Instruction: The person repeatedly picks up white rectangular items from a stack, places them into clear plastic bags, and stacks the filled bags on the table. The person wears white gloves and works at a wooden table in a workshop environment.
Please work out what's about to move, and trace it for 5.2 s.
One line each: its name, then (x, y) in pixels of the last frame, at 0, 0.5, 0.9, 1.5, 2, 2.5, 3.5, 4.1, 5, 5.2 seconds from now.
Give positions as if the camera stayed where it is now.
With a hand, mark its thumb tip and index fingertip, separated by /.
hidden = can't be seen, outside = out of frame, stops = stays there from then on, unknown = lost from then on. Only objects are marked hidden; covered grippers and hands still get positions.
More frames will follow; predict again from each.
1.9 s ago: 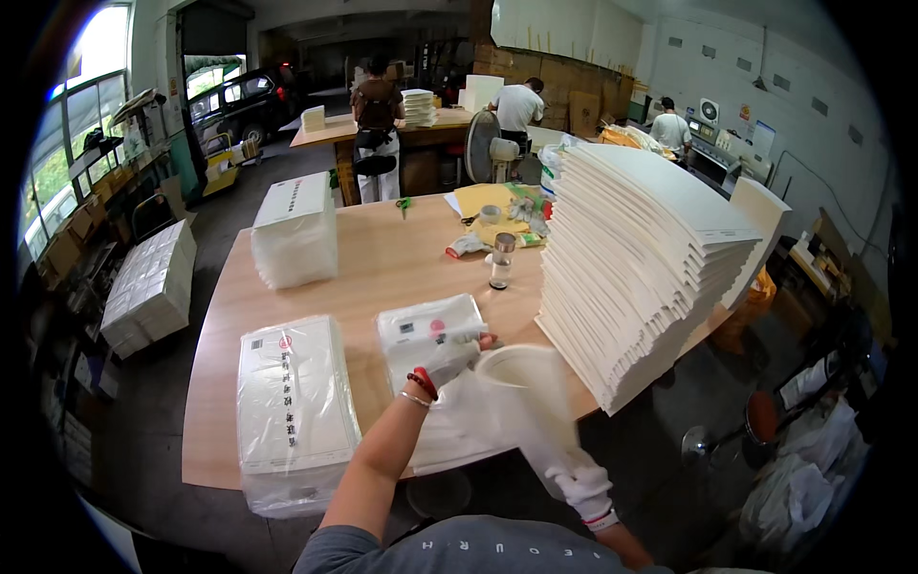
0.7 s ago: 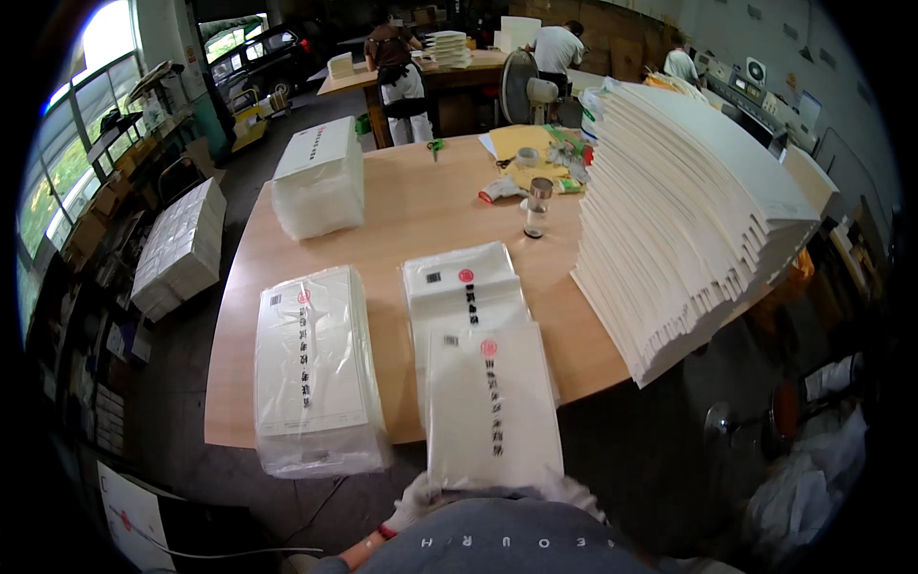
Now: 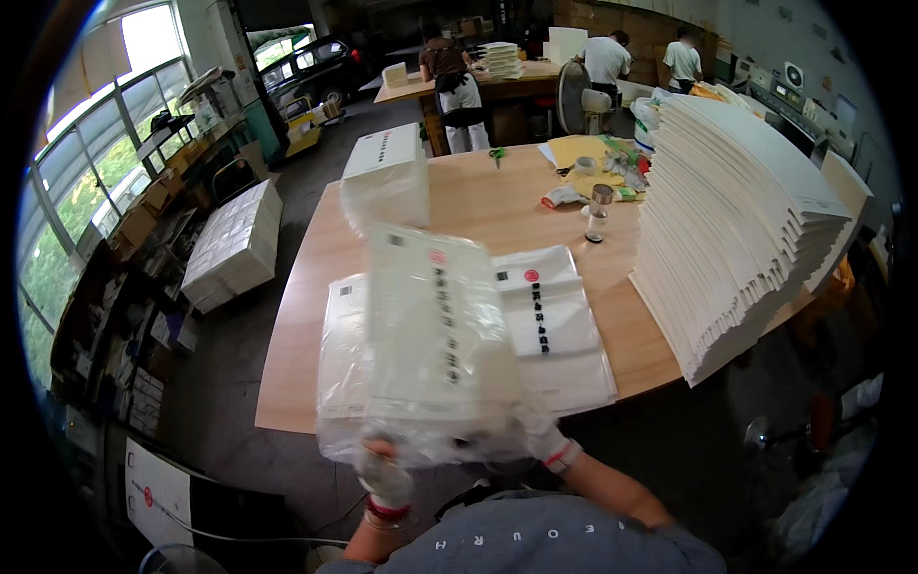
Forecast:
white paper booklet: (439, 327) (378, 338) stops
clear printed plastic bag: (439, 337) (378, 345) stops
white paper booklet: hidden hidden hidden hidden hidden hidden (720, 106) (763, 136) (799, 211) (749, 291)
clear printed plastic bag: (548, 327) (548, 327) (546, 325) (542, 320) (539, 325) (522, 330) (541, 323) stops
left hand: (378, 446)/(392, 452) (452, 470)/(452, 466) (554, 377)/(549, 376) (550, 309)/(553, 305) (375, 400)/(363, 380) (196, 565)/(177, 557) (254, 454)/(237, 434) (647, 366)/(675, 353) (767, 242)/(775, 248) (687, 340)/(693, 318)
right hand: (514, 406)/(501, 397) (503, 445)/(494, 446) (587, 438)/(580, 438) (575, 361)/(583, 348) (572, 363)/(574, 359) (578, 354)/(582, 358) (729, 281)/(722, 277) (801, 182)/(799, 161) (801, 283)/(799, 267) (818, 317)/(818, 303)

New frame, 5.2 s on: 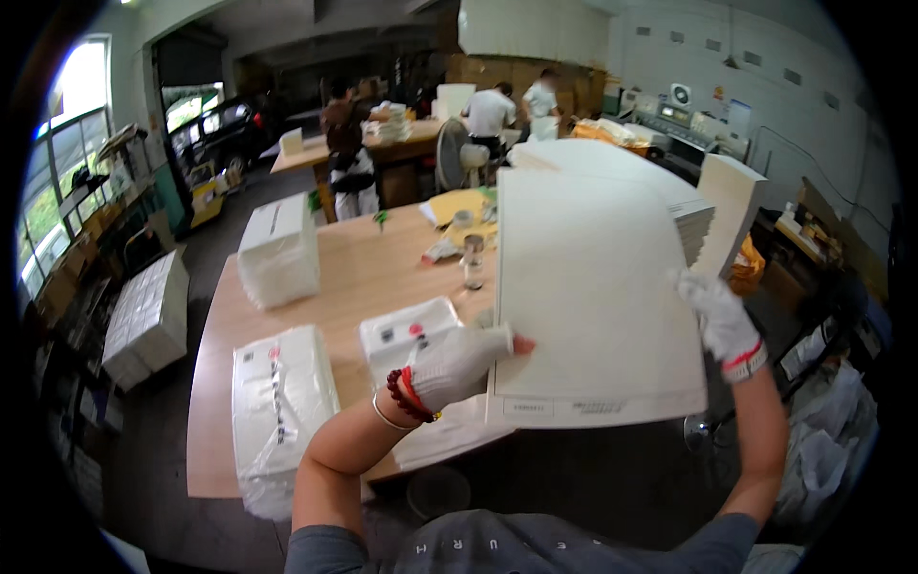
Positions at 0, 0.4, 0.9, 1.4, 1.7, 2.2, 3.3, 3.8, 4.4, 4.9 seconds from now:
white paper booklet: (595, 298) (581, 343) (470, 389) (456, 429) (452, 433) (445, 420) (285, 388) stops
clear printed plastic bag: (423, 366) (423, 366) (445, 352) (433, 358) (441, 398) (446, 429) (286, 395) stops
white paper booklet: hidden hidden hidden hidden hidden hidden (623, 183) (623, 183) (623, 183) (605, 169)
clear printed plastic bag: hidden hidden hidden hidden hidden (422, 337) (430, 374) (432, 370) stops
left hand: (528, 351)/(537, 333) (525, 454)/(526, 405) (501, 404)/(502, 387) (407, 417)/(404, 409) (413, 483)/(409, 479) (409, 505)/(411, 498) (455, 439)/(451, 433) (436, 386)/(437, 386) (454, 361)/(443, 341) (519, 361)/(525, 337)
right hand: (683, 302)/(681, 290) (540, 426)/(555, 404) (501, 430)/(512, 414) (497, 395)/(505, 376) (515, 463)/(518, 430) (541, 480)/(530, 478) (480, 478)/(475, 479) (465, 406)/(468, 403) (481, 387)/(478, 381) (660, 197)/(661, 189)

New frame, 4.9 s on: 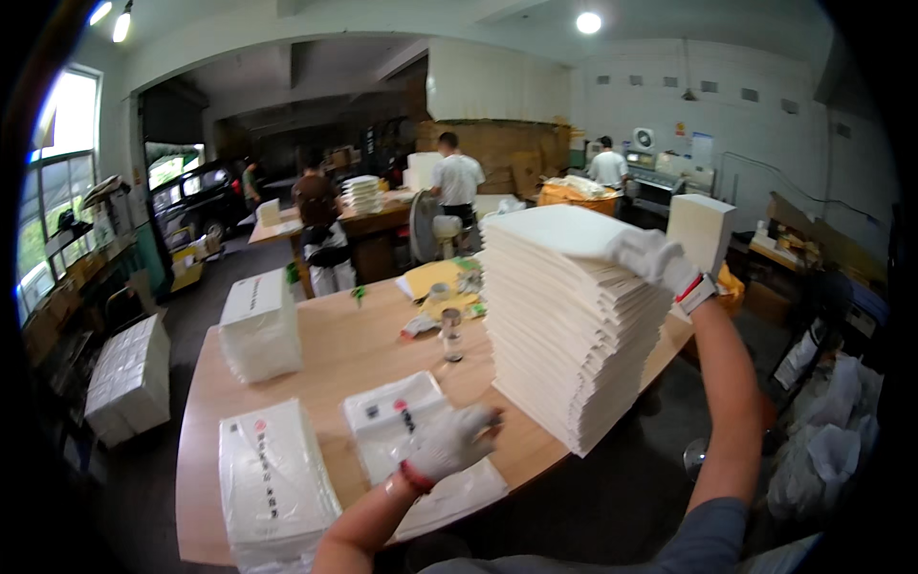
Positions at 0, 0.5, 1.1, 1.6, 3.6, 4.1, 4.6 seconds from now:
white paper booklet: (562, 230) (588, 356) (517, 455) (446, 491) (267, 475) stops
clear printed plastic bag: (419, 445) (419, 445) (404, 453) (413, 430) (268, 482) stops
left hand: (494, 433)/(498, 410) (519, 420)/(528, 407) (425, 450)/(401, 422) (450, 482)/(446, 459) outside (432, 489)/(432, 488) (410, 430)/(414, 427)
right hand: (617, 255)/(617, 246) (657, 357)/(649, 352) (527, 511)/(531, 492) (476, 459)/(490, 447) (409, 562)/(404, 563) (463, 515)/(464, 517) (438, 465)/(438, 447)

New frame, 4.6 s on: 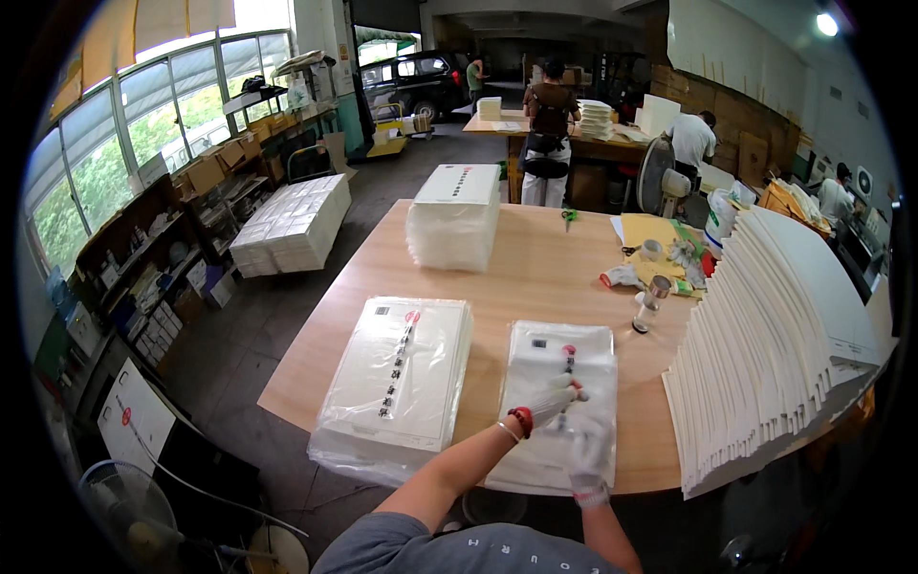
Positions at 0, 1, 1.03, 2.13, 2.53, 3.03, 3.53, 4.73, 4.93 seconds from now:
white paper booklet: (818, 280) (807, 257) (810, 259) (631, 465) (568, 454) (549, 466) (549, 457) (409, 366) (409, 366)
clear printed plastic bag: (559, 405) (592, 425) (592, 425) (559, 412) (578, 400) (562, 422) (545, 466) (406, 372) (406, 372)
clear printed plastic bag: hidden hidden hidden hidden hidden hidden (570, 369) (565, 407) (565, 409)
left hand: (574, 387)/(579, 386) (664, 461)/(681, 436) (680, 467)/(696, 444) (575, 407)/(567, 375) (594, 465)/(603, 438) (495, 466)/(493, 463) (456, 521)/(457, 520) (549, 464)/(545, 457) (552, 453)/(546, 452)
right hand: (575, 435)/(588, 418) (847, 311)/(852, 308) (851, 309)/(855, 311) (616, 531)/(636, 516) (612, 462)/(638, 455) (588, 497)/(611, 469) (568, 572)/(577, 553) (549, 524)/(545, 521) (561, 517)/(554, 515)

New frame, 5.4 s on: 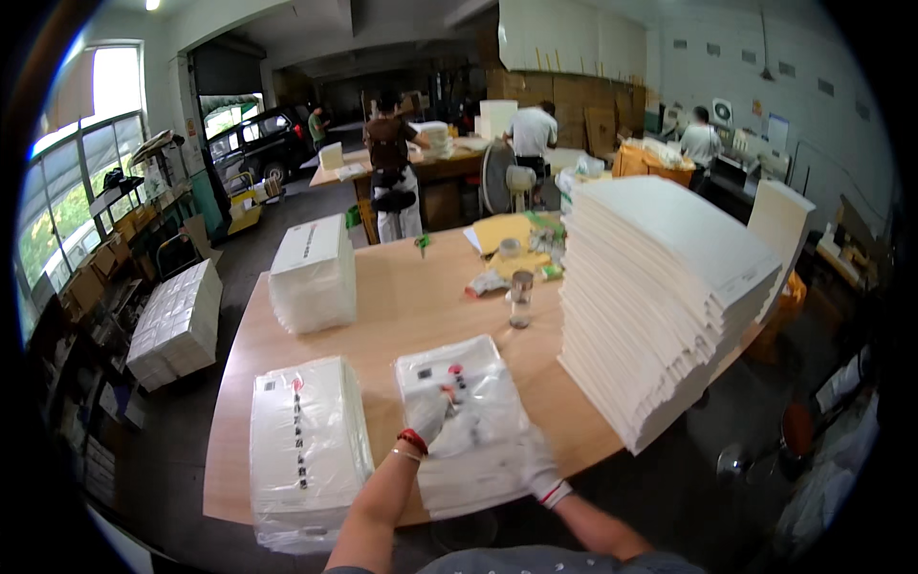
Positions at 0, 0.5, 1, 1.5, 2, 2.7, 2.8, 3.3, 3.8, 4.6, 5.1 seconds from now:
white paper booklet: (681, 227) (681, 227) (689, 215) (658, 421) (645, 447) (501, 466) (503, 464) (491, 487) (479, 471) (313, 424) (311, 423)
clear printed plastic bag: (466, 420) (482, 425) (487, 450) (487, 450) (480, 427) (486, 404) (478, 402) (487, 465) (479, 482) (313, 434) (312, 431)
clear printed plastic bag: hidden hidden hidden hidden hidden hidden hidden (467, 378) (467, 378) (467, 378) (479, 419)
left hand: (449, 394)/(454, 393) (484, 410)/(478, 380) (599, 443)/(612, 415) (574, 485)/(590, 461) (521, 474)/(522, 443) (512, 464)/(519, 447) (483, 449)/(491, 437) (428, 503)/(437, 511) (418, 556)/(417, 551) (268, 519)/(268, 516) (489, 472)/(488, 463)
right hand: (498, 455)/(506, 440) (553, 433)/(546, 430) (746, 250)/(749, 250) (750, 426)/(744, 417) (616, 506)/(627, 490) (536, 431)/(555, 421) (544, 424)/(556, 414) (546, 514)/(554, 482) (552, 563)/(551, 545) (386, 518)/(382, 513) (524, 522)/(519, 521)

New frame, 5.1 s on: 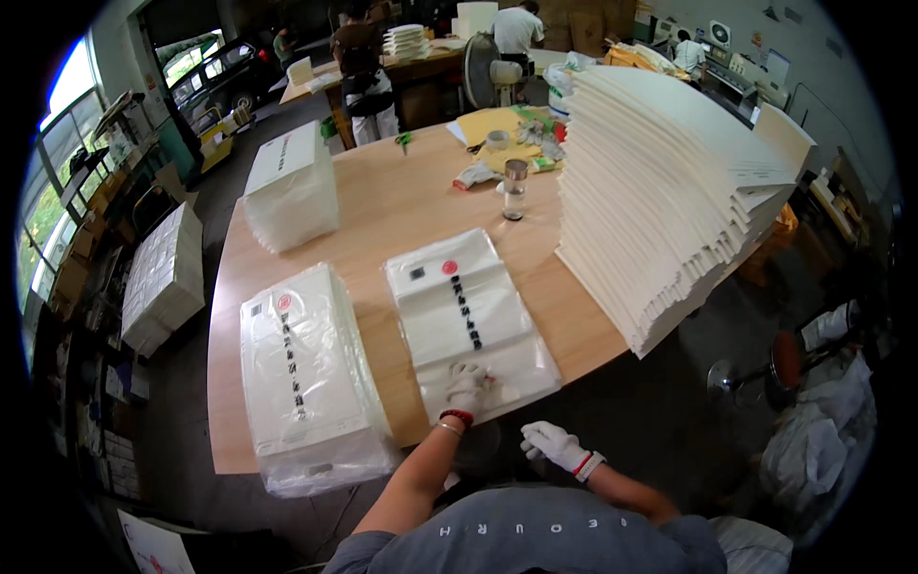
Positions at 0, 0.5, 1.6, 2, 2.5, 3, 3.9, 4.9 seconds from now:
white paper booklet: (696, 121) (696, 121) (682, 109) (695, 232) (679, 314) (556, 354) (496, 391) (329, 343)
clear printed plastic bag: (470, 324) (470, 323) (458, 355) (458, 355) (458, 355) (462, 328) (478, 335) (330, 363)
left hand: (487, 381)/(485, 371) (446, 307)/(452, 309) (580, 334)/(583, 310) (676, 283)/(680, 277) (552, 446)/(561, 384) (497, 310)/(480, 284) (446, 396)/(438, 394) (294, 479)/(306, 477)
right hand: (530, 433)/(524, 433) (521, 366)/(530, 349) (742, 156)/(745, 138) (758, 358)/(753, 328) (670, 420)/(676, 389) (590, 422)/(598, 406) (546, 389)/(555, 355) (426, 413)/(413, 408)

